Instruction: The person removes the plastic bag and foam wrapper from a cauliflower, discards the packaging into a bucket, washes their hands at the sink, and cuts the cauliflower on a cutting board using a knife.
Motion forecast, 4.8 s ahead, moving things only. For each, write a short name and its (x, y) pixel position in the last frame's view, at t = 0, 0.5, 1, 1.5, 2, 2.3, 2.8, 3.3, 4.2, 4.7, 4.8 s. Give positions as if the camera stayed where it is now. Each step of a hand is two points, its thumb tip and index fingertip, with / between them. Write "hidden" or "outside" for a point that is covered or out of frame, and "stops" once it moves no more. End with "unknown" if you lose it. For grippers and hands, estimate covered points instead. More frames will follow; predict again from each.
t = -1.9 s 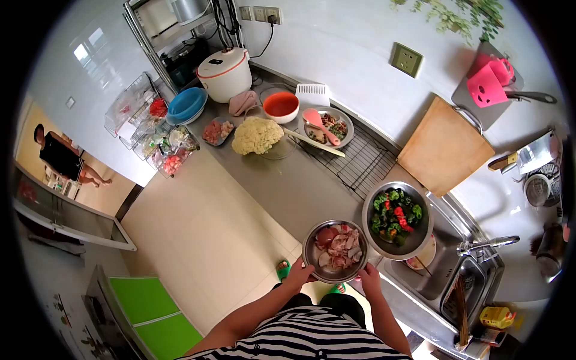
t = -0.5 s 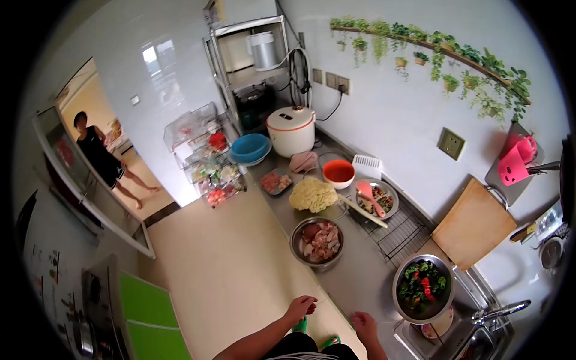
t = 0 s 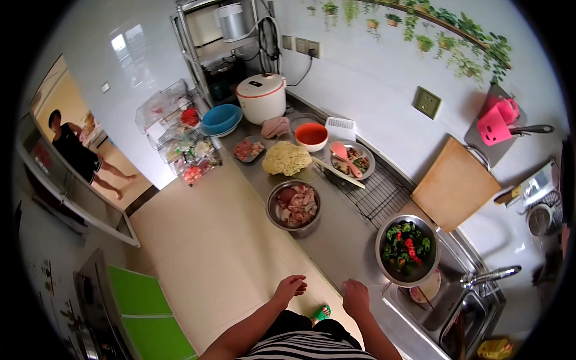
large steel bowl of peppers: (408, 250) (406, 248) (400, 256) (397, 258) (346, 275) (339, 267) (340, 267) (309, 274) (255, 252) (227, 233) (225, 228)
wooden cutting board: (455, 184) (455, 184) (455, 184) (455, 184) (455, 184) (455, 184) (453, 183) (458, 249) (348, 258) (340, 245) (340, 245)
left hand: (300, 280)/(305, 278) (272, 277)/(276, 275) (302, 274)/(311, 258) (374, 304)/(407, 273) (310, 284)/(311, 278) (306, 278)/(306, 276) (310, 285)/(311, 281) (273, 293)/(276, 288) (228, 275)/(230, 268) (212, 260)/(212, 255) (211, 258)/(210, 254)
right hand: (347, 290)/(348, 284) (401, 279)/(396, 279) (390, 283)/(389, 279) (387, 290)/(386, 290) (351, 310)/(346, 315) (385, 285)/(384, 288) (482, 178)/(493, 170) (497, 265)/(499, 274) (363, 293)/(358, 311) (315, 256)/(320, 249) (315, 230)/(322, 217)

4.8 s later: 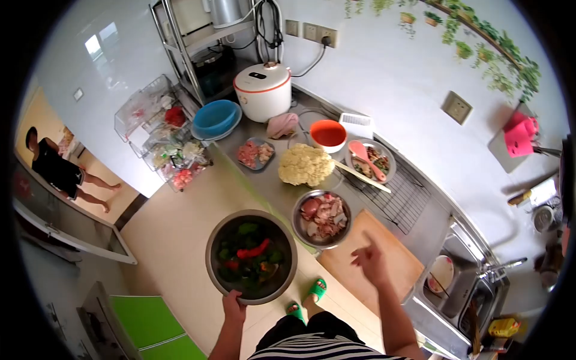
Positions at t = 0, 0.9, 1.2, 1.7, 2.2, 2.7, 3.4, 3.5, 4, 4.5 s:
small steel bowl of raw meat: (321, 219) (321, 219) (321, 219) (321, 219) (321, 219) (321, 219) (321, 219) (318, 215) (303, 167) (303, 167)
large steel bowl of peppers: (251, 257) (231, 208) (226, 201) (237, 194) (262, 191) (247, 196) (230, 193) (226, 193) (229, 202) (287, 217)
cauliflower head: (305, 165) (303, 165) (305, 168) (369, 177) (414, 192) stops
left hand: (239, 293)/(237, 287) (220, 246)/(219, 242) (209, 237)/(209, 232) (217, 227)/(221, 224) (242, 228)/(244, 222) (231, 234)/(231, 228) (209, 227)/(209, 223) (206, 226)/(206, 221) (203, 229)/(205, 224) (251, 234)/(252, 232)
right hand: (360, 251)/(364, 234) (313, 155)/(315, 158) (313, 163)/(324, 169) (387, 184)/(391, 187) (424, 199)/(422, 200) (504, 116)/(502, 103) (336, 238)/(342, 233) (333, 236)/(338, 231) (310, 206)/(312, 204) (345, 260)/(338, 263)

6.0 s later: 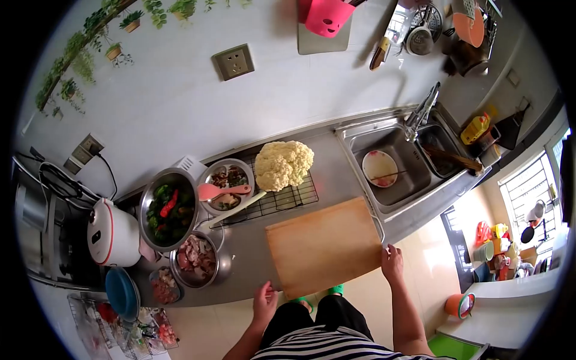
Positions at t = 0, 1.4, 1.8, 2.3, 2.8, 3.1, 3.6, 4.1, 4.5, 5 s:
wooden cutting board: (324, 247) (296, 250) stops
cleaver with yellow and brown handle: (394, 29) (388, 26) (403, 27) (405, 135) (318, 238) (320, 233) stops
left hand: (276, 293)/(270, 282) (329, 272)/(320, 269) (328, 277)/(321, 274) (321, 288)/(315, 283) (308, 281)/(317, 279) (309, 282)/(320, 287) (363, 231)/(368, 233) (392, 150)/(396, 145) (382, 159)/(385, 157) (384, 156)/(388, 152)
right hand: (386, 249)/(389, 246) (365, 64)/(374, 63) (385, 63)/(389, 66) (409, 173)/(414, 175) (358, 253)/(359, 245) (362, 247)/(361, 237) (423, 172)/(422, 175) (425, 112)/(427, 113) (396, 149)/(393, 152) (410, 142)/(406, 141)

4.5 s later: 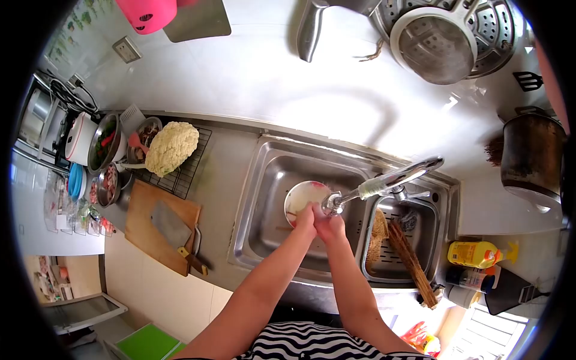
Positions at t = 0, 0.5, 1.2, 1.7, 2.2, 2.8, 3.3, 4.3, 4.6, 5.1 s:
white floral bowl: (306, 201) (306, 201) (306, 201) (306, 201) (310, 207) (310, 193) (317, 210) stops
wooden chopstick: (292, 214) (292, 214) (304, 218) (301, 226) (294, 228) stops
left hand: (307, 201)/(315, 201) (311, 199)/(324, 198) (269, 224)/(270, 224) (275, 218)/(271, 215) (283, 210)/(286, 211) (286, 197)/(286, 200) (291, 202)/(294, 202) (300, 242)/(303, 238) (285, 237)/(285, 228) (293, 238)/(296, 239)
right hand: (327, 203)/(320, 204) (355, 207)/(354, 202) (330, 228)/(330, 223) (322, 242)/(326, 238) (333, 201)/(336, 202) (331, 179)/(330, 175) (330, 190)/(326, 179) (338, 252)/(336, 250) (377, 254)/(374, 250) (474, 283)/(472, 281)

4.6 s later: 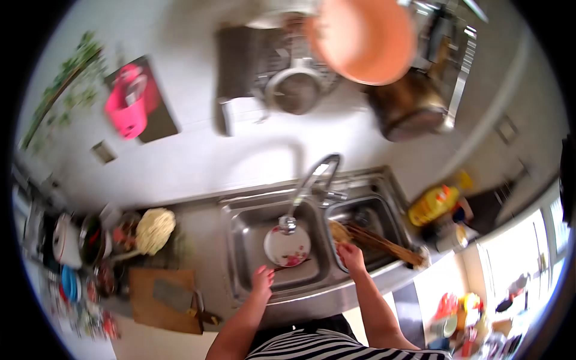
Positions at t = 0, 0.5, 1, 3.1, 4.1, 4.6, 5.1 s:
left hand: (267, 270)/(265, 265) (273, 266)/(275, 266) (292, 262)/(295, 261) (307, 252)/(306, 251) (279, 236)/(286, 234) (279, 234)/(285, 232) (280, 239)/(279, 244)
right hand: (340, 246)/(337, 245) (437, 219)/(433, 219) (443, 186)/(441, 190) (301, 246)/(306, 253) (305, 224)/(301, 226) (288, 232)/(285, 235) (289, 233)/(283, 237)

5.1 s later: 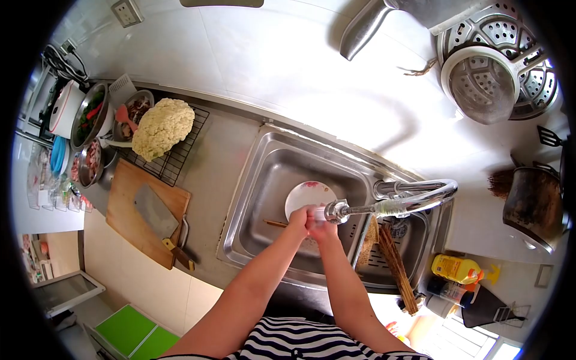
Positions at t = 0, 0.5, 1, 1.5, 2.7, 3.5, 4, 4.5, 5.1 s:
left hand: (312, 206)/(309, 212) (301, 205)/(306, 209) (300, 205)/(313, 206) (290, 204)/(302, 205) (283, 206)/(300, 206) (294, 206)/(305, 211) (282, 204)/(297, 210) (291, 202)/(303, 204) (297, 214)/(310, 217)
right hand: (326, 205)/(317, 205) (325, 201)/(317, 202) (312, 220)/(300, 218) (310, 206)/(303, 203) (303, 229)/(293, 219) (312, 216)/(303, 214) (305, 235)/(303, 220) (310, 211)/(301, 208) (300, 224)/(299, 217)

